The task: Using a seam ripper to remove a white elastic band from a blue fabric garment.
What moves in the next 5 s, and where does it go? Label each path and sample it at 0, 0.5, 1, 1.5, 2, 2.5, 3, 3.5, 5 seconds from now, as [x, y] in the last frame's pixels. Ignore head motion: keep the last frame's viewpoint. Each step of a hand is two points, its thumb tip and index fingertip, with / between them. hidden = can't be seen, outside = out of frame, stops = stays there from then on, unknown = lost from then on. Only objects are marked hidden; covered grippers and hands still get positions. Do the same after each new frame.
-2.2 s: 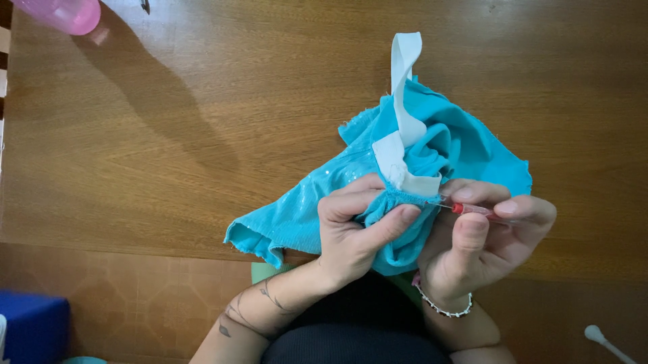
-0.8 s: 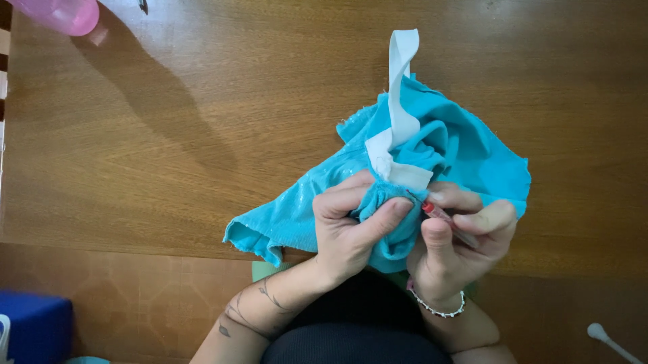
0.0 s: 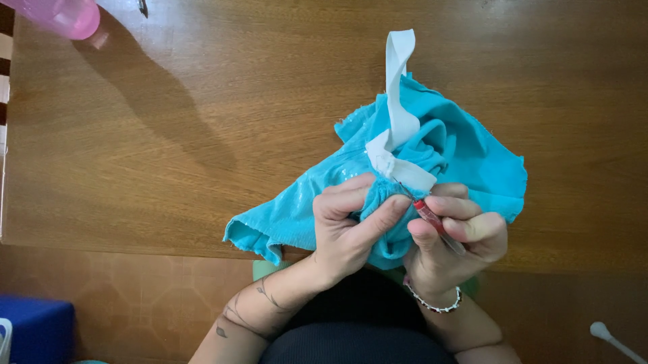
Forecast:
red and clear seam ripper: [433, 219] [433, 215] [452, 204] [490, 218] [486, 218] [484, 217] [482, 215] [478, 219] [483, 213]
left hand: [401, 205]/[397, 215] [402, 203]/[380, 231] [425, 220]/[426, 217] [418, 209]/[395, 229] [420, 213]/[404, 226] [422, 213]/[405, 226] [423, 214]/[409, 225] [423, 216]/[408, 226] [414, 210]/[408, 207]
right hand: [409, 222]/[447, 234] [422, 225]/[452, 229] [449, 217]/[470, 215] [493, 231]/[513, 216] [489, 229]/[509, 219] [488, 228]/[507, 216] [482, 226]/[505, 217] [478, 229]/[503, 222] [484, 223]/[507, 215]

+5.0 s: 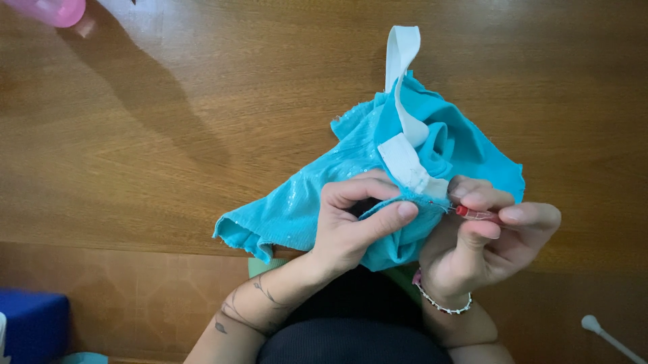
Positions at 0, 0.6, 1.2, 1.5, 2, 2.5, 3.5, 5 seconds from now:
red and clear seam ripper: [483, 214] [478, 211] [477, 207] [478, 211] [475, 211] [478, 214] [458, 220] [491, 230]
right hand: [484, 226]/[508, 217] [479, 222]/[500, 210] [481, 218]/[498, 206] [479, 221]/[500, 210] [475, 221]/[496, 212] [480, 226]/[500, 216] [450, 230]/[476, 226] [500, 244]/[512, 231]

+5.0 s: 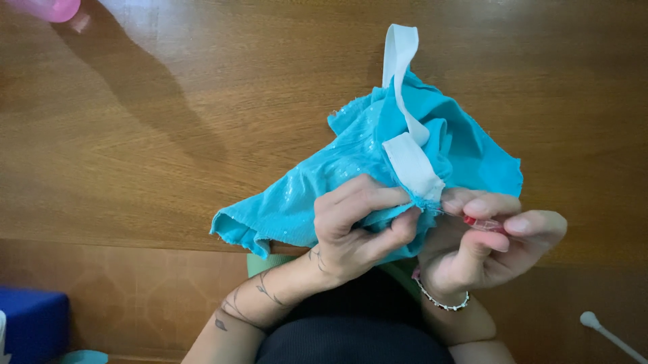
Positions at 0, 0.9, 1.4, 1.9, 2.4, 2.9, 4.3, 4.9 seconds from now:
blue garment with white elastic band: [383, 167] [391, 171] [376, 189] [380, 156] stops
red and clear seam ripper: [490, 224] [583, 229] [565, 190] [548, 153] [531, 119] [468, 105] [460, 100] [465, 109]
left hand: [415, 207]/[407, 205] [383, 177]/[386, 177] [392, 168]/[368, 167] [388, 134]/[373, 140] [388, 140]/[387, 141] stops
right hand: [499, 238]/[511, 225] [527, 214]/[531, 203] [419, 154]/[425, 137] [419, 121]/[399, 115] [577, 117]/[509, 114] [465, 111]/[473, 98] [473, 92]/[465, 91] [464, 111]/[474, 100]

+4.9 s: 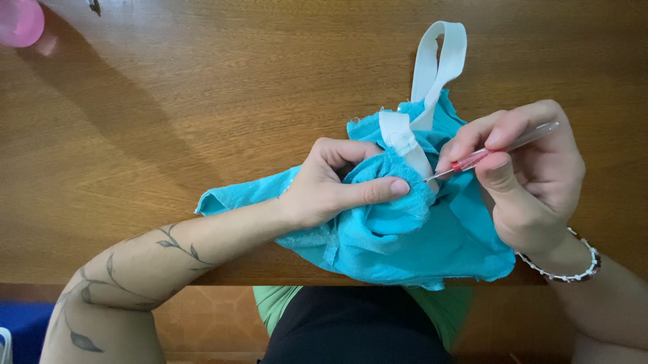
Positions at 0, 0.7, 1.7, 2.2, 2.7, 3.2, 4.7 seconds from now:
blue garment with white elastic band: [397, 205] [398, 206] [399, 206] [399, 206] [399, 206] [400, 207] [400, 219]
red and clear seam ripper: [486, 154] [489, 148] [493, 150] [493, 158] [483, 156] [489, 156] [485, 170]
left hand: [400, 191]/[401, 187] [399, 190]/[402, 189] [400, 189]/[402, 187] [400, 190]/[402, 188] [399, 189]/[402, 185] [399, 190]/[402, 186] [405, 208]/[390, 203]
right hand: [487, 159]/[495, 141] [500, 149]/[493, 137] [504, 152]/[499, 140] [493, 161]/[498, 146] [489, 161]/[485, 148] [489, 160]/[494, 145] [480, 178]/[493, 162]

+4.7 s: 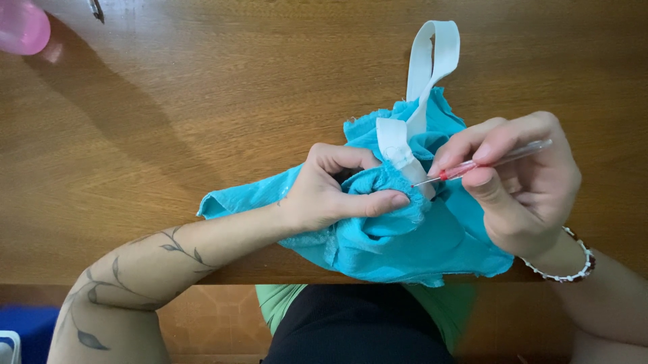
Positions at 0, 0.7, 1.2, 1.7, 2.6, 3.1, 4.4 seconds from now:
blue garment with white elastic band: [395, 214] [394, 214] [393, 214] [394, 214] [394, 226] stops
left hand: [399, 204]/[385, 199] [399, 202]/[394, 193] [399, 202]/[394, 193] [401, 203]/[396, 192] [406, 207]/[383, 206] [406, 210]/[382, 207] [407, 203]/[366, 206]
right hand: [471, 171]/[484, 156] [476, 162]/[485, 144] [472, 166]/[484, 148] [468, 169]/[476, 151] [418, 201]/[408, 179] [463, 170]/[444, 177] [408, 187]/[403, 179]

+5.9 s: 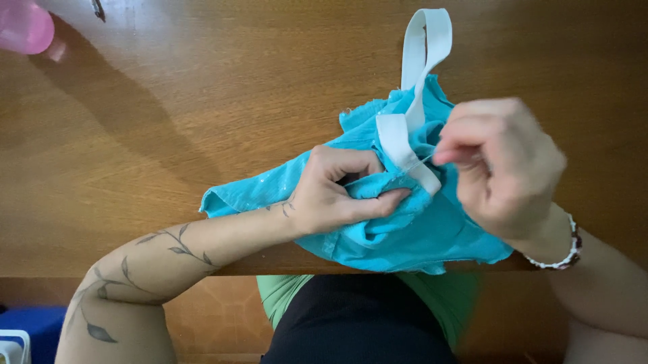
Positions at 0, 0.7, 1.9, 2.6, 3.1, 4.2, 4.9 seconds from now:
blue garment with white elastic band: [391, 214] [390, 211] [389, 204] [389, 203] [387, 202] [384, 198] [385, 188]
left hand: [404, 195]/[364, 201] [401, 191]/[390, 190] [395, 186]/[371, 189] [394, 183]/[354, 191] [394, 186]/[367, 192] [391, 177]/[382, 177] [373, 155]/[373, 149]
right hand: [461, 137]/[440, 146] [424, 151]/[398, 158] [398, 179]/[398, 165] [414, 160]/[410, 155] [437, 139]/[437, 144] [420, 152]/[403, 152] [469, 152]/[467, 161]

